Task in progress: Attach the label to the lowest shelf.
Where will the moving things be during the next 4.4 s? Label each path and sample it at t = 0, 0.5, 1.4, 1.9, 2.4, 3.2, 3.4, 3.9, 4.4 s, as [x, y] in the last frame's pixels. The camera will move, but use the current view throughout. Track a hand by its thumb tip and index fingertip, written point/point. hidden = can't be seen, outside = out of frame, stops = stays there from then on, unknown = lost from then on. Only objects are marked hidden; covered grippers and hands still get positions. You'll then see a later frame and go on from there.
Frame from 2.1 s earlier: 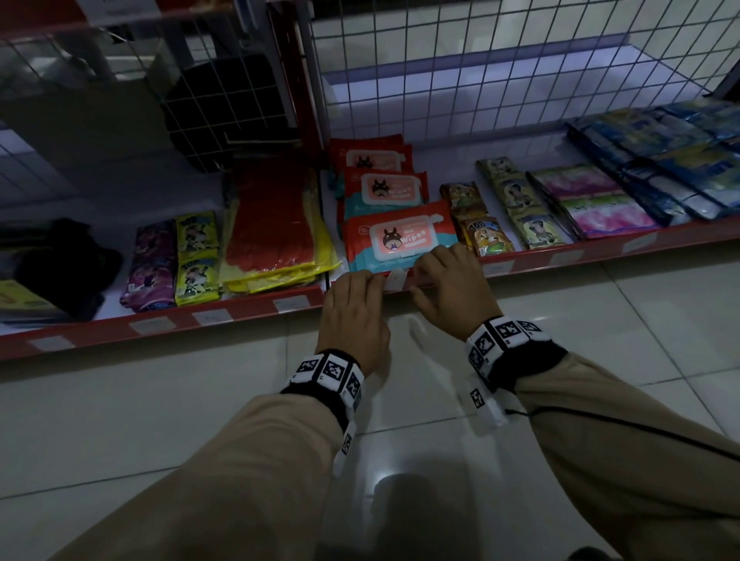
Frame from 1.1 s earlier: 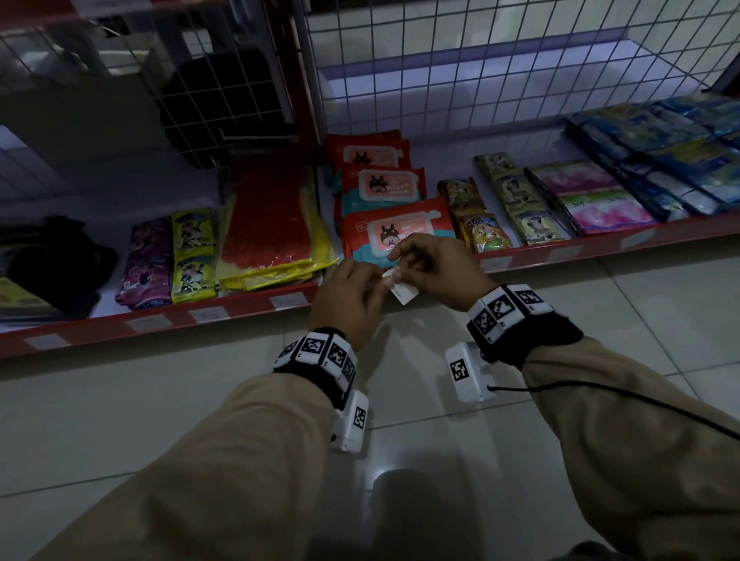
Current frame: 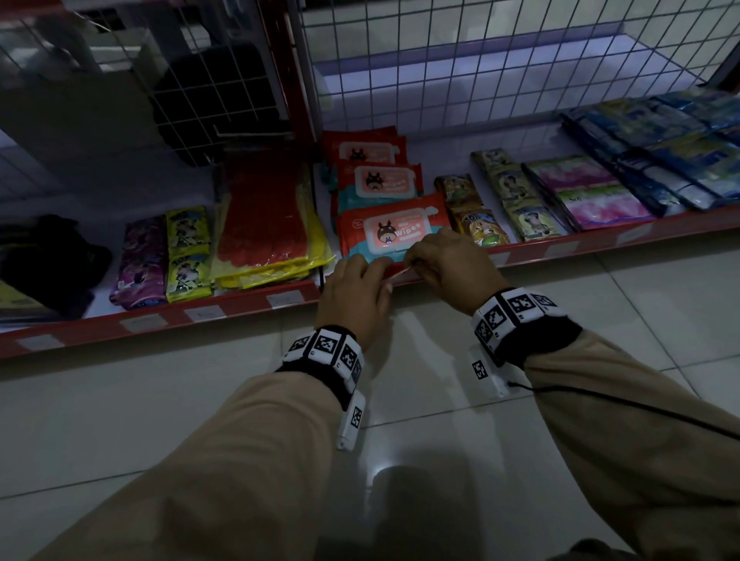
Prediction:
left hand: [386, 284]/[385, 267] [383, 281]/[385, 269] [372, 296]/[378, 272] [370, 307]/[377, 275] [398, 257]/[400, 239] outside outside outside outside
right hand: [419, 268]/[410, 264] [424, 271]/[417, 266] [438, 280]/[431, 266] [444, 286]/[441, 268] [477, 233]/[475, 222] outside outside outside outside

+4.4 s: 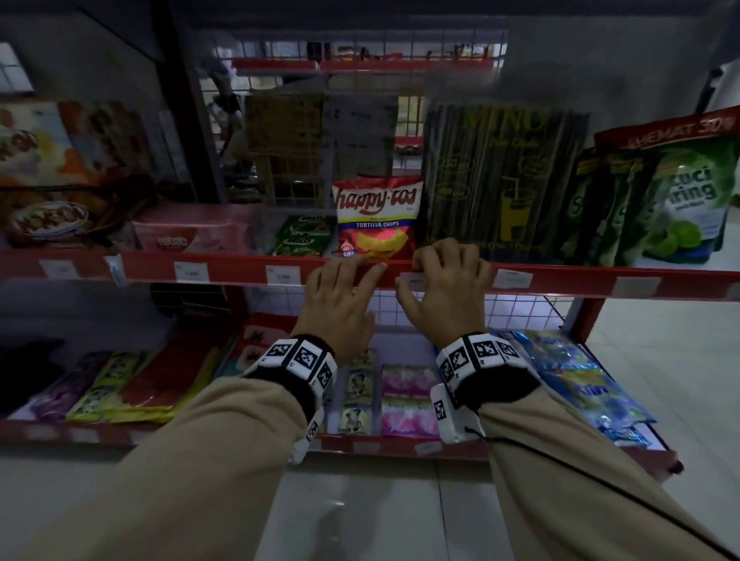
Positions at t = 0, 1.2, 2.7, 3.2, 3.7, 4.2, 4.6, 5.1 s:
small white price label: [413, 281] [411, 265] [389, 276] [390, 282] [387, 281] [388, 275] [388, 275] hidden
left hand: [370, 317]/[374, 273] [382, 278]/[378, 267] [366, 273]/[363, 269] [368, 271]/[361, 272] [360, 275]/[359, 268] [354, 345]/[362, 304] [338, 449]/[353, 422] [331, 480]/[344, 442]
right hand: [401, 282]/[422, 268] [419, 258]/[417, 253] [398, 276]/[399, 265] [398, 276]/[397, 270] [399, 278]/[402, 268] [408, 335]/[408, 312] [404, 448]/[399, 425] [386, 492]/[380, 449]

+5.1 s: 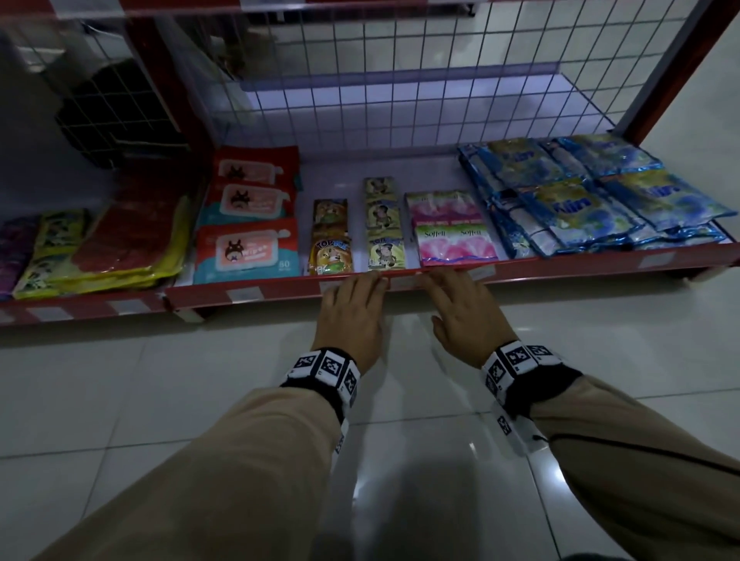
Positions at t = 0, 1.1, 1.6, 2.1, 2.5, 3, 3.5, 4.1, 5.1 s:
left hand: [374, 319]/[382, 280] [374, 311]/[386, 278] [383, 311]/[390, 278] [386, 313]/[389, 281] [385, 313]/[390, 280] [388, 289]/[383, 273] [384, 278]/[380, 282] [381, 283]/[376, 282] [375, 282]/[369, 277]
right hand: [438, 323]/[426, 281] [420, 297]/[421, 275] [427, 299]/[418, 278] [424, 299]/[418, 280] [420, 295]/[416, 281] [413, 270]/[414, 263] [396, 278]/[405, 273] [413, 271]/[406, 266] [410, 280]/[404, 274]

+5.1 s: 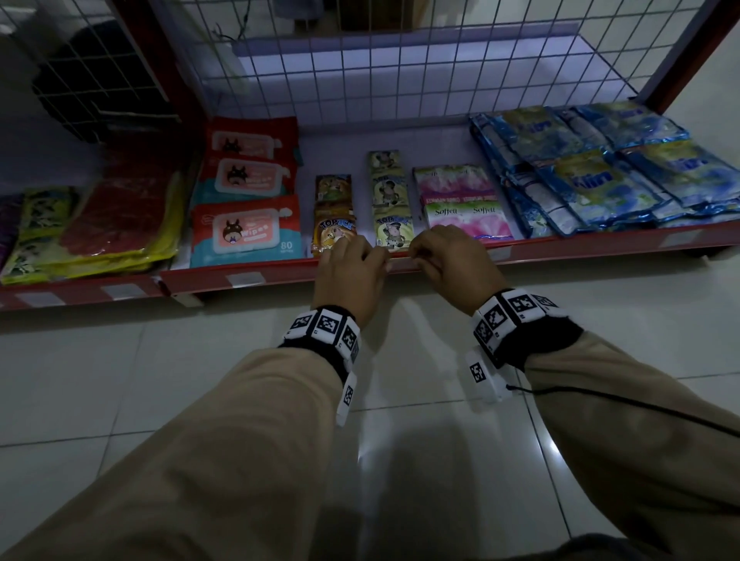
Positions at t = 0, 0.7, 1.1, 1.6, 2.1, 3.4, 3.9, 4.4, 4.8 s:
small white price label: [499, 254] [499, 254] [499, 254] [499, 254] [499, 254] [514, 240] [492, 253] [500, 254] [502, 258]
left hand: [384, 265]/[377, 259] [381, 267]/[378, 263] [378, 266]/[378, 259] [379, 272]/[380, 260] [434, 281]/[452, 247] [466, 253]/[456, 233] [459, 258]/[450, 250] [464, 266]/[463, 242] [471, 261]/[459, 253]
right hand: [421, 262]/[415, 255] [423, 262]/[417, 258] [435, 269]/[421, 259] [472, 270]/[466, 259] [499, 273]/[490, 258] [497, 236]/[497, 225] [482, 248]/[471, 238] [506, 250]/[496, 245] [503, 262]/[497, 252]

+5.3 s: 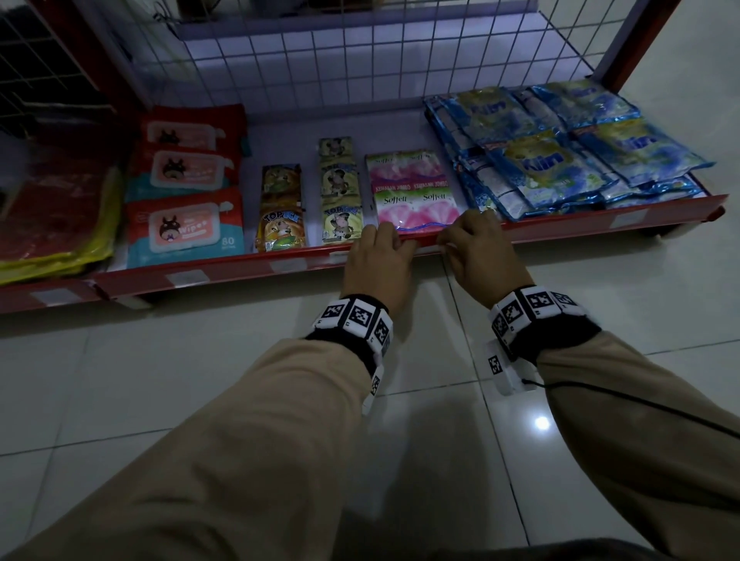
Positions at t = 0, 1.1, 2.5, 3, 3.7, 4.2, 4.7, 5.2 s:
left hand: [400, 257]/[409, 244] [302, 296]/[321, 259] [310, 290]/[317, 257] [320, 270]/[327, 247] outside outside outside outside
right hand: [448, 248]/[447, 245] [382, 270]/[373, 248] [392, 282]/[372, 246] [430, 259]/[413, 230] outside outside outside outside

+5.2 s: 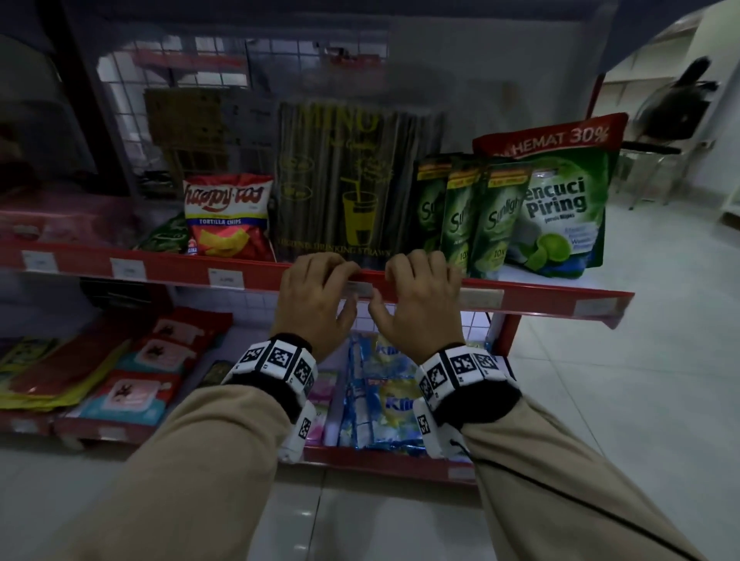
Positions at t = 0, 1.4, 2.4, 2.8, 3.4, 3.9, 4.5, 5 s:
small white price label: [360, 290] [348, 290] [355, 264] [352, 274] [359, 269] [360, 266] [337, 274] [346, 284]
left hand: [349, 296]/[346, 270] [334, 293]/[336, 265] [343, 275]/[337, 276] [350, 271]/[343, 271] [345, 271]/[342, 270] [336, 274]/[334, 269] [322, 280]/[322, 265] [321, 280]/[320, 277]
right hand: [377, 291]/[396, 280] [351, 283]/[350, 278] [354, 261]/[351, 255] [355, 268]/[356, 265] [352, 265]/[356, 262] [363, 263]/[361, 261] [341, 272]/[337, 267] [354, 287]/[356, 277]

